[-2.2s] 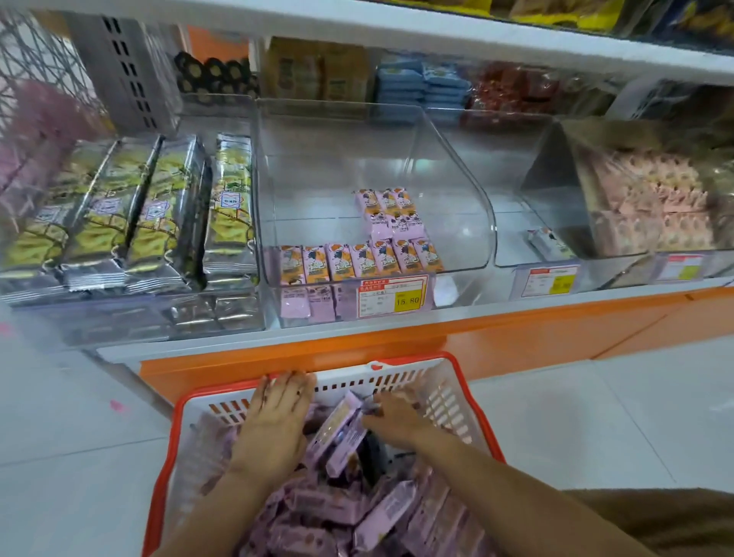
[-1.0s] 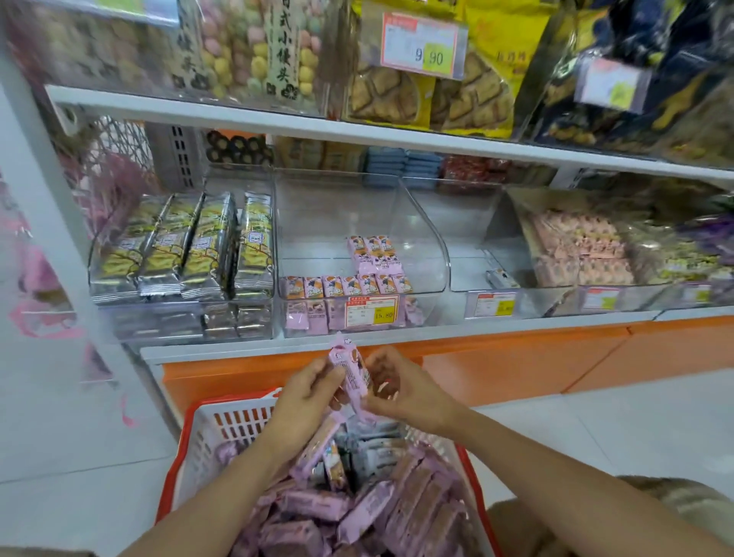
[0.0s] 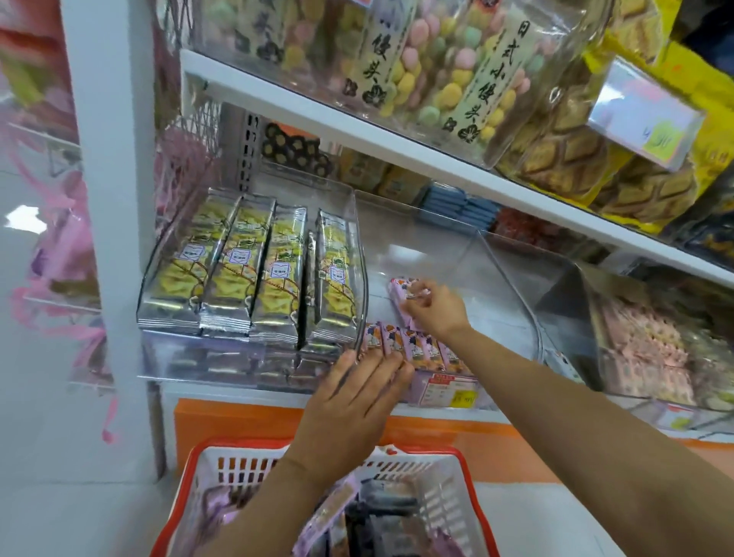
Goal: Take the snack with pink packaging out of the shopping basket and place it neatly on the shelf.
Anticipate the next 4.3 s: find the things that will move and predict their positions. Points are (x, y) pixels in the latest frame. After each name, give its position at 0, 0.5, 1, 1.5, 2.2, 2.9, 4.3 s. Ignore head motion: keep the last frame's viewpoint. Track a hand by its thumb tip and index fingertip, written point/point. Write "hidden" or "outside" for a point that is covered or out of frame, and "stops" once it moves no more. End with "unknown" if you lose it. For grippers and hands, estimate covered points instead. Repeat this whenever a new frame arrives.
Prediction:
pink snack pack: (327, 513) (327, 513) (327, 513) (328, 511) (333, 514) (391, 468) (385, 297)
left hand: (374, 393)/(399, 358) (373, 397)/(400, 358) (363, 475)/(382, 428) (286, 542)/(299, 460) (287, 528)/(305, 454) (398, 477)/(400, 452) (365, 401)/(396, 360)
right hand: (405, 303)/(411, 293) (407, 309)/(412, 295) (436, 405)/(427, 413) (364, 483)/(362, 475) (350, 483)/(368, 494) (409, 504)/(419, 463) (382, 301)/(392, 302)

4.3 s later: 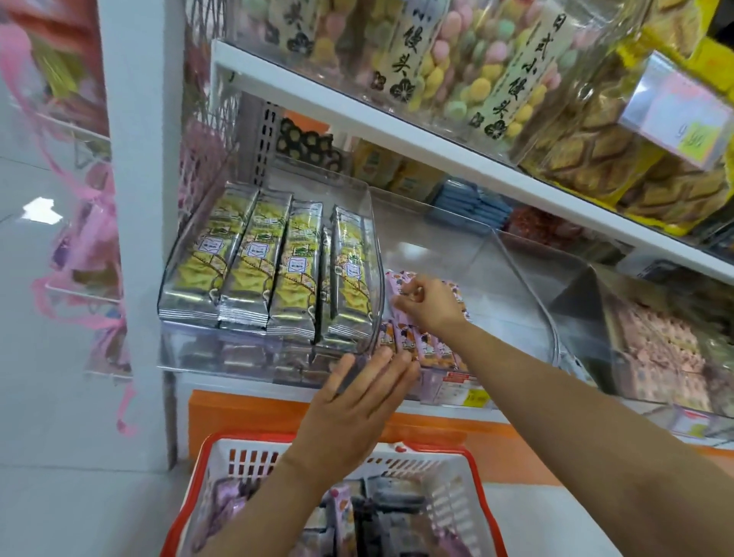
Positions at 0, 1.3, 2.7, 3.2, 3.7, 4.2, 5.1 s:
pink snack pack: hidden outside (470, 372) (437, 326) (390, 290) (387, 294) (390, 296)
left hand: (376, 398)/(409, 358) outside/(306, 468) (390, 422)/(400, 372) (381, 395)/(393, 352) (349, 394)/(392, 345) (358, 388)/(396, 346) (310, 503)/(320, 442)
right hand: (394, 299)/(404, 300) outside (473, 385)/(485, 362) (447, 334)/(456, 324) (390, 291)/(399, 287) (380, 293)/(391, 299) (390, 487)/(385, 495)

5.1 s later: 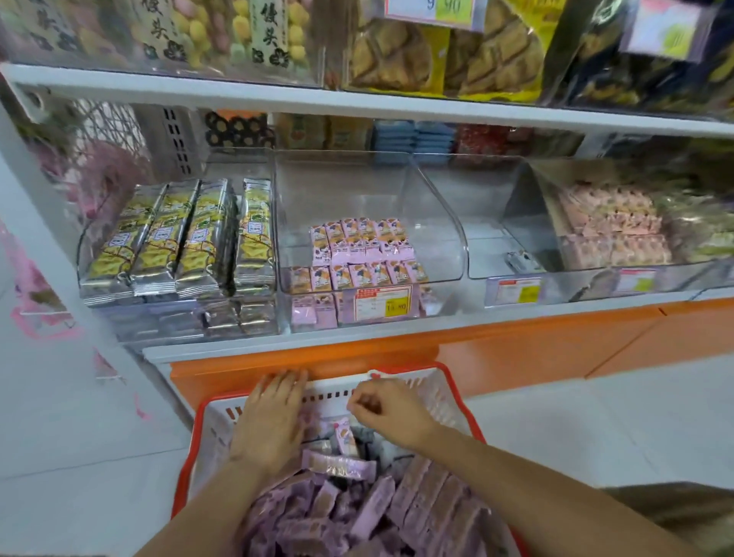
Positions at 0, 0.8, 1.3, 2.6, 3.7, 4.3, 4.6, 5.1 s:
pink snack pack: (339, 465) (331, 449) (347, 385) (346, 344) (310, 240) (297, 246) stops
left hand: (298, 433)/(297, 385) (286, 457)/(288, 393) (343, 391)/(350, 393) (363, 368)/(354, 353) (282, 347)/(291, 282) (285, 352)/(289, 284) (317, 393)/(327, 351) (327, 438)/(329, 368)
right hand: (353, 402)/(351, 410) (342, 449)/(348, 440) (353, 373)/(358, 350) (361, 379)/(365, 343) (304, 232)/(306, 243) (309, 227)/(303, 238) (353, 297)/(343, 306) (424, 457)/(416, 425)

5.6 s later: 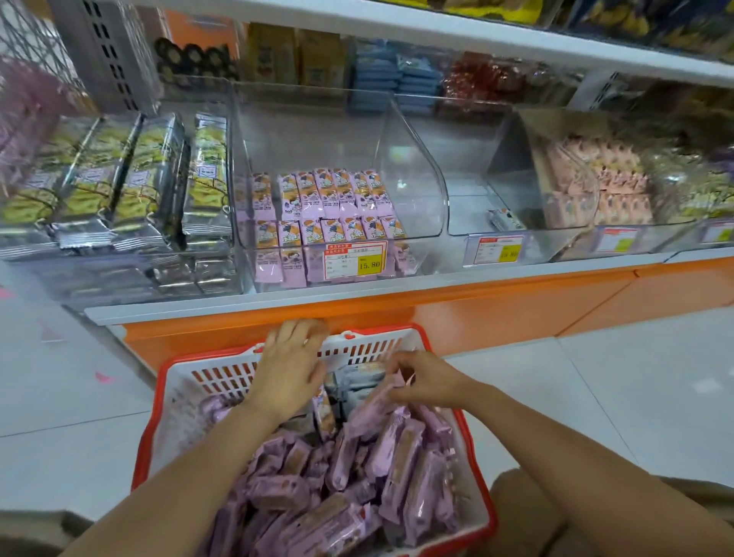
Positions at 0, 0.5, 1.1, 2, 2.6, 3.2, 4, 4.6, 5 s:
pink snack pack: (374, 407) (377, 314) (402, 186) (394, 222) stops
pink snack pack: (387, 441) (387, 441) (387, 441) (387, 441) (387, 441) (380, 451) (367, 390) (398, 265) (378, 196)
left hand: (326, 362)/(330, 335) (365, 316)/(381, 317) (307, 292)/(321, 237) (289, 275)/(318, 232) (304, 354)/(323, 327) (297, 391)/(305, 327) (376, 365)/(384, 349) (365, 268)/(375, 253) (310, 297)/(318, 230)
right hand: (384, 395)/(388, 382) (386, 345)/(395, 299) (412, 216)/(418, 186) (395, 233)/(398, 234) (377, 315)/(368, 309) (389, 423)/(405, 426) (380, 369)/(386, 343) (413, 302)/(425, 276) (375, 203)/(385, 185)

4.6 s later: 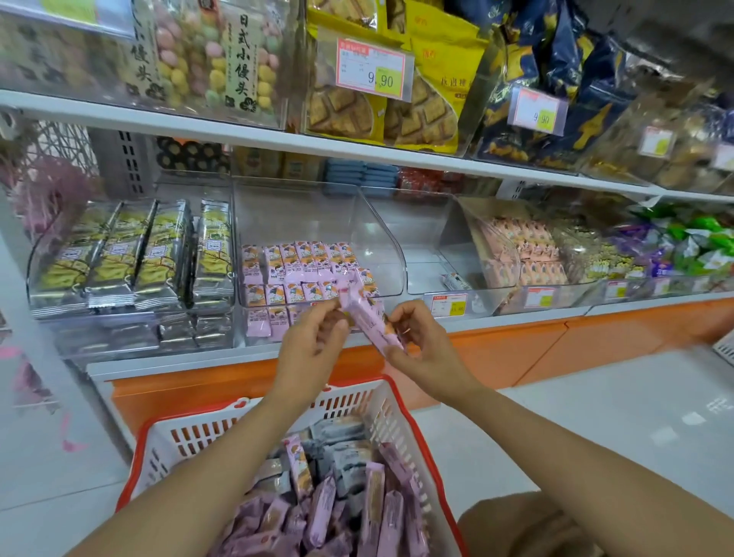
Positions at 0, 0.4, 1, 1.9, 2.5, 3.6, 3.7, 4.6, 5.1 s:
pink snack pack: (369, 318) (349, 263) (348, 284) stops
pink snack pack: (372, 508) (372, 508) (372, 508) (372, 508) (368, 479) (340, 257) (336, 257) (334, 284) (334, 284)
left hand: (344, 320)/(352, 308) (294, 348)/(304, 291) (290, 347)/(303, 294) (274, 459)/(276, 385) (285, 430)/(286, 376) (301, 345)/(302, 291) (294, 354)/(300, 293) (296, 365)/(311, 310) (286, 457)/(286, 385)
right hand: (383, 347)/(391, 325) (350, 269)/(357, 256) (361, 287)/(356, 292) (354, 457)/(356, 442) (365, 464)/(367, 447) (351, 275)/(356, 261) (343, 264)/(348, 254) (350, 295)/(343, 292) (386, 442)/(389, 437)

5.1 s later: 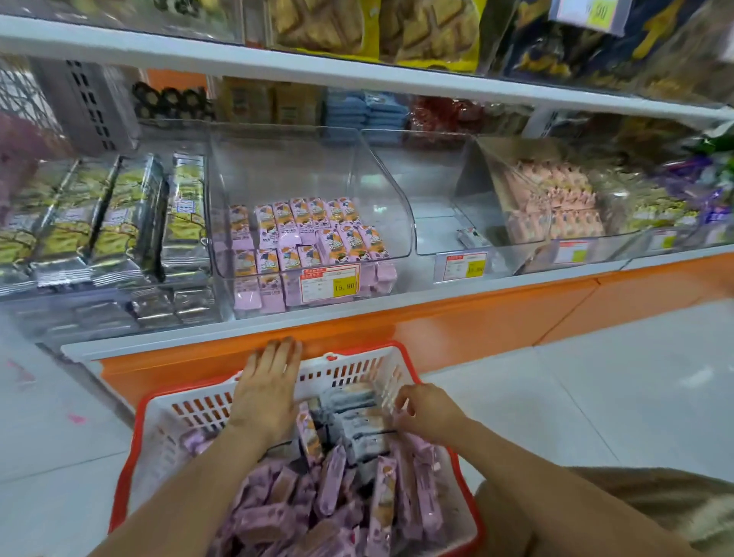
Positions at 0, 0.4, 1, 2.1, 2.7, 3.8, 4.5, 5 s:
pink snack pack: (416, 439) (409, 433) (379, 406) (344, 266) (352, 322) (302, 246) stops
left hand: (291, 428)/(288, 355) (287, 416)/(291, 349) (325, 401)/(329, 351) (296, 311)/(301, 279) (345, 332)/(354, 332) (277, 329)/(280, 261) (296, 373)/(312, 339) (278, 415)/(283, 353)
right hand: (396, 413)/(400, 406) (420, 440)/(419, 429) (400, 408)/(401, 397) (366, 307)/(374, 275) (370, 304)/(364, 272) (306, 253)/(310, 246) (346, 314)/(335, 311) (389, 485)/(372, 461)

